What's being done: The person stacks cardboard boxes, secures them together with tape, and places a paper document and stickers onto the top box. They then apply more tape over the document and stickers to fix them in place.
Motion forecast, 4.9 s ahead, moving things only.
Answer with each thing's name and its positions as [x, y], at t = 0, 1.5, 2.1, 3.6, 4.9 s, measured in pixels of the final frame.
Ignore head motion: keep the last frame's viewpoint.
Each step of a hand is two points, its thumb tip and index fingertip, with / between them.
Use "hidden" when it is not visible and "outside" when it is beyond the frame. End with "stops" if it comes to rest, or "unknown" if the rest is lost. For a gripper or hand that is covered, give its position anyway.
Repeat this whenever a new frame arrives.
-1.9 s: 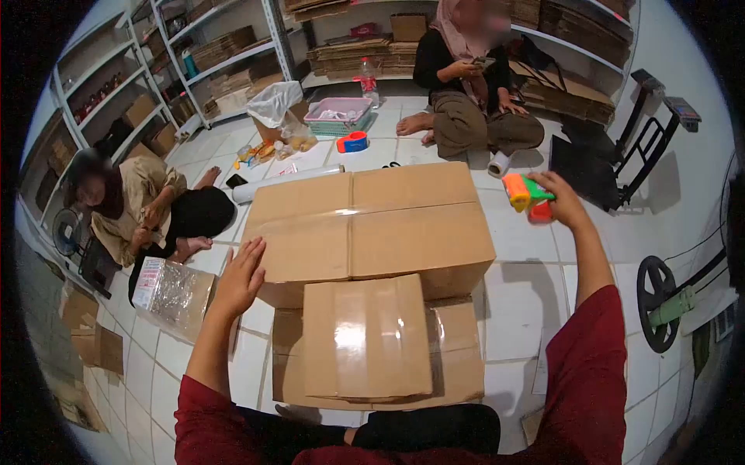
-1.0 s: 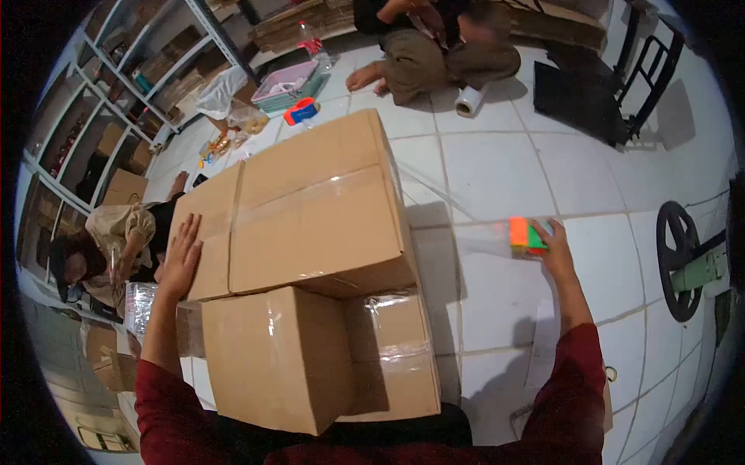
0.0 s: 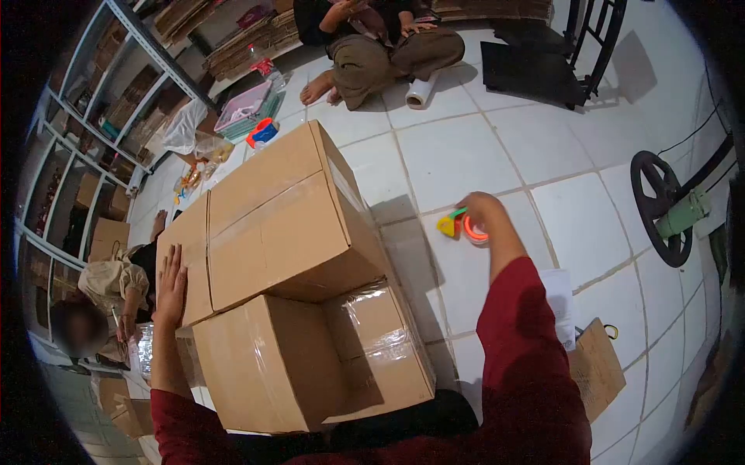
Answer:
orange and green tape dispenser: [466, 227] [484, 237] stops
taped stack of cardboard boxes: [293, 285] [293, 285] [282, 289] [263, 300] [268, 272]
left hand: [183, 269]/[178, 247] [168, 266]/[155, 256] [177, 268]/[166, 255] [254, 425]/[233, 410] [240, 387]/[249, 380]
right hand: [459, 219]/[458, 215] [378, 195]/[378, 180] [365, 213]/[358, 208] [490, 229]/[497, 206] [401, 204]/[393, 201]

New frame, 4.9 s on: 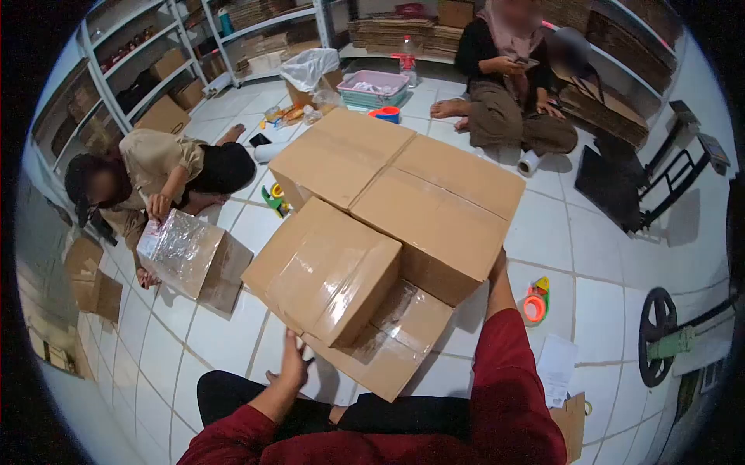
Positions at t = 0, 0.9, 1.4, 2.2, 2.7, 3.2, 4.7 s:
orange and green tape dispenser: [536, 303] [536, 303] [536, 303] [535, 298] [569, 330] [335, 438] [231, 357]
taped stack of cardboard boxes: [378, 238] [382, 268] [382, 280] [386, 270] stops
left hand: [288, 329]/[289, 326] [272, 297]/[269, 290] [387, 383]/[370, 352] [335, 379]/[338, 359] [256, 254]/[258, 237] [235, 320]/[229, 293] [252, 320]/[255, 323]
right hand: [493, 241]/[485, 235] [477, 381]/[491, 350] [477, 367]/[478, 355] [528, 300]/[547, 295] [561, 334]/[567, 326] [339, 460]/[376, 422] [251, 367]/[224, 349]

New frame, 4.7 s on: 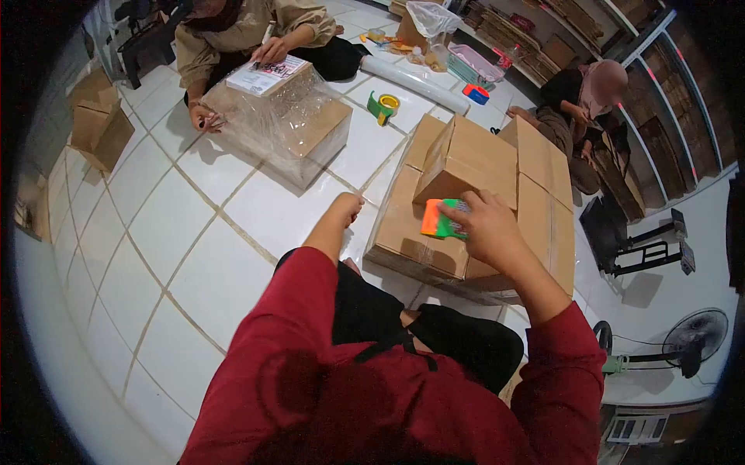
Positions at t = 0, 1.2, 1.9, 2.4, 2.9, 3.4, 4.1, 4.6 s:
orange and green tape dispenser: [445, 219] [568, 251] [584, 279] [566, 285] [547, 310] [518, 290] [537, 304] [537, 304]
left hand: [362, 201]/[364, 205] [385, 200]/[390, 215] [545, 276]/[554, 251] [539, 292]/[557, 266] stops
right hand: [473, 230]/[446, 209] [575, 269]/[573, 239] [582, 292]/[589, 268] [563, 298]/[573, 278] [544, 319]/[553, 304] [510, 286]/[511, 276] [537, 288]/[531, 274] [529, 282]/[519, 271]

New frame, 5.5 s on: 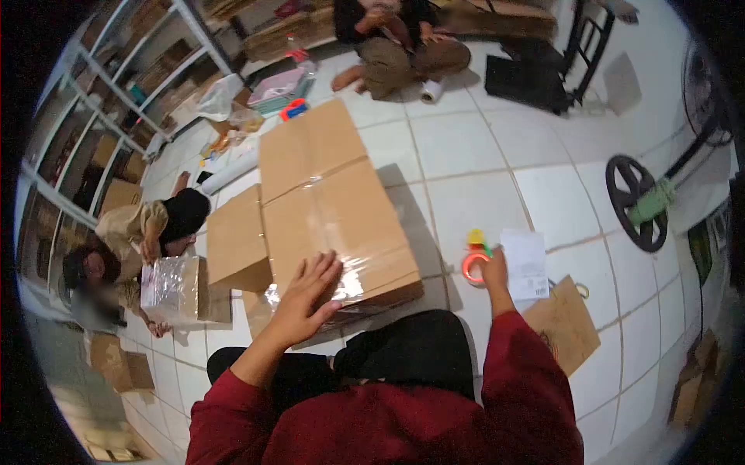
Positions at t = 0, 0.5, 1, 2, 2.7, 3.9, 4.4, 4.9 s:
orange and green tape dispenser: [476, 260] [237, 379] [155, 320] [170, 274] [164, 251] [397, 125] [429, 152] [469, 179]
left hand: [338, 303]/[337, 263] [249, 342]/[279, 330] [177, 303]/[184, 289] [262, 262]/[267, 266] [245, 260]/[261, 256] [234, 255]/[220, 219] [329, 205]/[323, 168] [329, 205]/[324, 168]
right hand: [483, 255]/[493, 248] [303, 374]/[238, 344] [186, 308]/[151, 303] [184, 262]/[178, 260] [183, 237]/[176, 241] [420, 141]/[391, 114] [441, 168]/[425, 141] [482, 193]/[468, 170]

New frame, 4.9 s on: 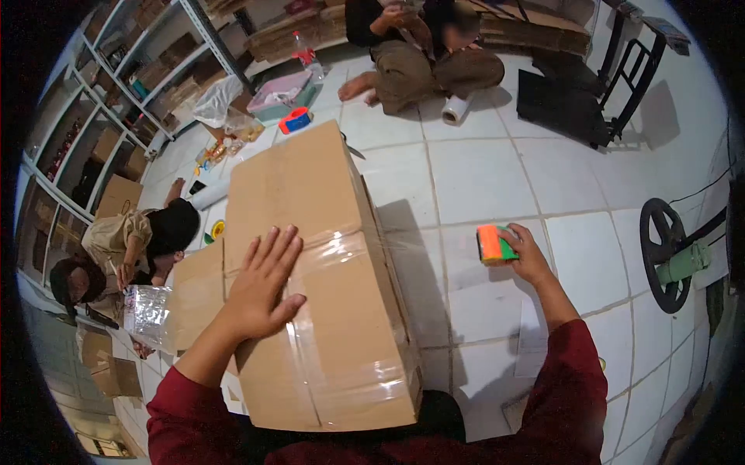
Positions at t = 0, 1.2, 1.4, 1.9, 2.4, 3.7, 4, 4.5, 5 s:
orange and green tape dispenser: [498, 245] [464, 272] [467, 278] [467, 278] [490, 255] [150, 254] [165, 236] [166, 236] [184, 168]
left hand: [302, 299]/[297, 241] [306, 297]/[298, 238] [307, 296]/[299, 238] [306, 297]/[297, 243] [202, 307]/[232, 274] [206, 259]/[207, 260] [227, 266]/[227, 271] [213, 259]/[234, 251] [214, 261]/[236, 257]
right hand: [510, 259]/[497, 230] [451, 269]/[454, 242] [386, 268]/[382, 246] [424, 273]/[436, 255] [502, 265]/[520, 233] [174, 234]/[160, 232] [188, 213]/[176, 216] [190, 211]/[177, 213] [229, 153]/[199, 150]

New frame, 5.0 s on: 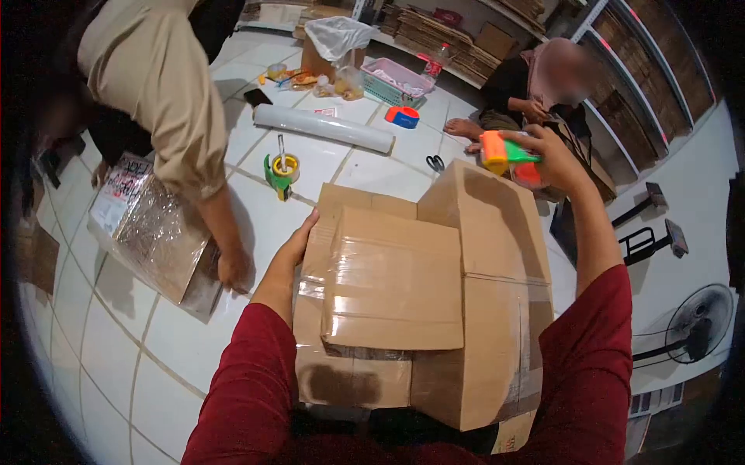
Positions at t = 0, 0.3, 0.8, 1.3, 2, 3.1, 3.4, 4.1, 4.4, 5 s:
orange and green tape dispenser: [511, 157] [565, 196] [552, 225] [539, 274] [480, 262] [513, 293] stops
left hand: [316, 210]/[333, 219] [307, 211]/[316, 218] [517, 220]/[514, 188] [509, 234]/[512, 205] unknown
right hand: [520, 175]/[498, 141] [563, 207]/[561, 175] [549, 234]/[552, 208] [542, 286]/[547, 266] [481, 252]/[480, 246] [516, 260]/[515, 250] [490, 261]/[477, 250] [505, 322]/[519, 311] [488, 382]/[504, 368] [523, 423]/[507, 403]

